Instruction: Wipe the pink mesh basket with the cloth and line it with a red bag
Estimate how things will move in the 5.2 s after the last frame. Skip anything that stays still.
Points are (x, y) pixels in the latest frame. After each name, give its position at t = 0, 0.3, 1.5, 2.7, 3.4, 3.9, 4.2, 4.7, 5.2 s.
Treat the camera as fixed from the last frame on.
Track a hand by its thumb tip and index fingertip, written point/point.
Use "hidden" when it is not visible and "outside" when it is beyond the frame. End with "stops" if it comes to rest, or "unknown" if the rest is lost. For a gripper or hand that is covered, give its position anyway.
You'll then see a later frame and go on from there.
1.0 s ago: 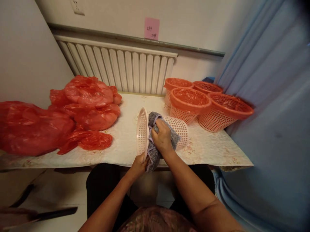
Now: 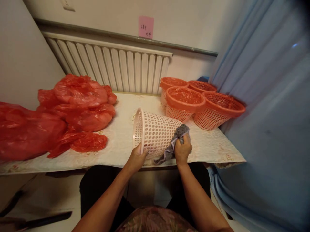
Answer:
pink mesh basket: (157, 133) (157, 127) (156, 131) (155, 133) (157, 125) (152, 129) (152, 129) (159, 132) (158, 133)
grey cloth with lilac trim: (174, 143) (155, 140) (173, 143) (173, 140) (158, 138) (157, 136) (158, 137) (175, 138) (175, 144)
right hand: (179, 139)/(178, 135) (153, 146)/(148, 138) (177, 139)/(177, 135) (177, 131)/(175, 131) (151, 140)/(146, 136) (156, 133)/(153, 134) (158, 136)/(153, 135) (178, 135)/(175, 133) (179, 142)/(177, 141)

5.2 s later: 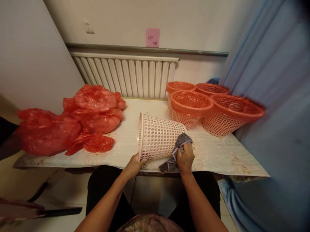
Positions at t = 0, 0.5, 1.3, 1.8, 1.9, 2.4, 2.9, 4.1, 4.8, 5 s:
pink mesh basket: (160, 137) (153, 133) (142, 125) (140, 126) (138, 126) (137, 125) (141, 125) (143, 125) (145, 127) (145, 127)
grey cloth with lilac trim: (177, 150) (162, 146) (140, 135) (139, 135) (139, 134) (140, 134) (160, 136) (141, 133) (169, 142) (166, 145)
left hand: (148, 158)/(150, 153) (148, 156)/(151, 150) (140, 142)/(144, 143) (139, 145)/(143, 145) (139, 143)/(143, 138) (141, 137)/(146, 131) (140, 137)/(147, 129) (142, 147)/(145, 146) (142, 144)/(149, 140) (142, 145)/(149, 140)
right hand: (181, 147)/(179, 146) (163, 145)/(161, 140) (141, 125)/(139, 126) (140, 118)/(139, 117) (140, 119)/(138, 118) (140, 124)/(138, 120) (163, 126)/(162, 121) (143, 123)/(141, 118) (174, 131)/(175, 128) (173, 137)/(174, 136)

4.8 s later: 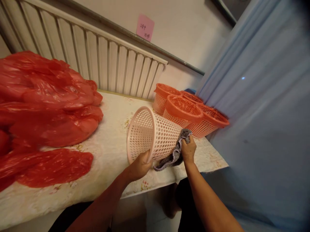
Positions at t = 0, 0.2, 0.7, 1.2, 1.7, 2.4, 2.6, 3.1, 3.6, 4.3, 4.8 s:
grey cloth with lilac trim: (177, 151) (174, 155) (159, 145) (160, 150) (176, 152) (160, 143) (157, 147) (176, 150) (161, 148) (162, 148) (176, 154)
left hand: (155, 160)/(162, 152) (155, 160)/(162, 152) (151, 163)/(159, 163) (156, 165)/(160, 161) (156, 161)/(164, 154) (149, 163)/(155, 164) (154, 165)/(158, 162) (154, 161)/(162, 154) (152, 166)/(160, 165) (158, 166)/(164, 162) (155, 163)/(163, 157)
right hand: (183, 139)/(182, 135) (182, 146)/(182, 144) (160, 128)/(157, 123) (161, 138)/(158, 135) (185, 141)/(184, 139) (160, 125)/(156, 121) (158, 136)/(154, 132) (181, 137)/(180, 134) (163, 146)/(160, 142) (163, 147)/(160, 143) (186, 142)/(185, 140)

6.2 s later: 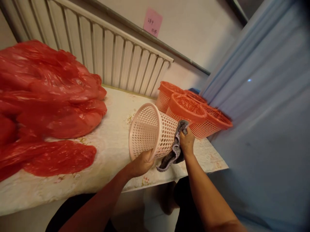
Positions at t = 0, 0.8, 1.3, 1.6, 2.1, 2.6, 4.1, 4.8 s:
grey cloth with lilac trim: (176, 147) (166, 145) (166, 146) (180, 147) (171, 154) (166, 141) (170, 138) (178, 141)
left hand: (156, 159)/(164, 152) (153, 164)/(159, 164) (159, 165)/(167, 162) (157, 163)/(169, 156) (158, 164)/(168, 161) (158, 164)/(163, 159) (154, 163)/(162, 159) (157, 157)/(161, 159)
right hand: (181, 131)/(180, 130) (169, 131)/(165, 124) (169, 139)/(166, 138) (185, 132)/(184, 132) (177, 151)/(175, 149) (168, 134)/(163, 130) (172, 133)/(168, 127) (181, 130)/(178, 126)

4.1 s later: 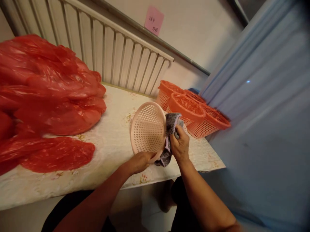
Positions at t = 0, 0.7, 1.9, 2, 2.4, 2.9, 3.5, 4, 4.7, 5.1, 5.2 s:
pink mesh basket: (153, 131) (155, 131) (156, 131) (157, 131) (155, 131) (157, 132) (154, 130) (154, 132) (156, 131) (158, 133) (161, 137)
grey cloth with lilac trim: (169, 137) (177, 140) (167, 139) (167, 140) (176, 142) (173, 156) (166, 139) (174, 143) (171, 147) (174, 158) (179, 167)
left hand: (152, 161)/(161, 157) (156, 156)/(160, 157) (155, 160)/(161, 155) (157, 160)/(162, 158) (157, 156)/(163, 153) (158, 159)/(166, 155) (156, 161)/(162, 156) (158, 157)/(164, 154) (157, 162)/(166, 157) (164, 167)/(172, 163) unknown
right hand: (171, 131)/(168, 126) (180, 129)/(177, 125) (166, 138)/(164, 128) (166, 143)/(164, 132) (180, 127)/(179, 127) (179, 151)/(178, 150) (168, 136)/(164, 129) (178, 131)/(177, 129) (174, 145)/(171, 146) (172, 143)/(175, 140) (180, 152)/(182, 149)

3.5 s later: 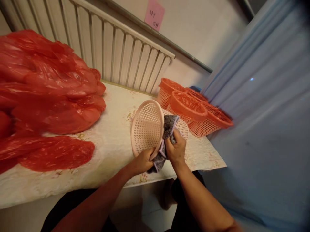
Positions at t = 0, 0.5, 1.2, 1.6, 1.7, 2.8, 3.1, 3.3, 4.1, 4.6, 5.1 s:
pink mesh basket: (154, 129) (154, 130) (156, 130) (158, 132) (161, 136) (173, 149) (175, 150) (172, 147) (173, 148) (175, 147) (169, 144)
grey cloth with lilac trim: (166, 138) (174, 142) (172, 146) (174, 158) (179, 166) (198, 179) (197, 182) (185, 155) (156, 168) (161, 157) (161, 162)
left hand: (156, 160)/(161, 155) (158, 157)/(164, 153) (157, 161)/(166, 156) (164, 166)/(172, 162) unknown
right hand: (168, 135)/(164, 128) (179, 130)/(177, 128) (174, 144)/(171, 145) (172, 142)/(175, 139) (180, 151)/(182, 149) (206, 161)/(204, 158) (202, 158)/(197, 155) (204, 141)/(197, 139) (160, 158)/(154, 150) (160, 164)/(154, 162) (162, 164)/(156, 156)

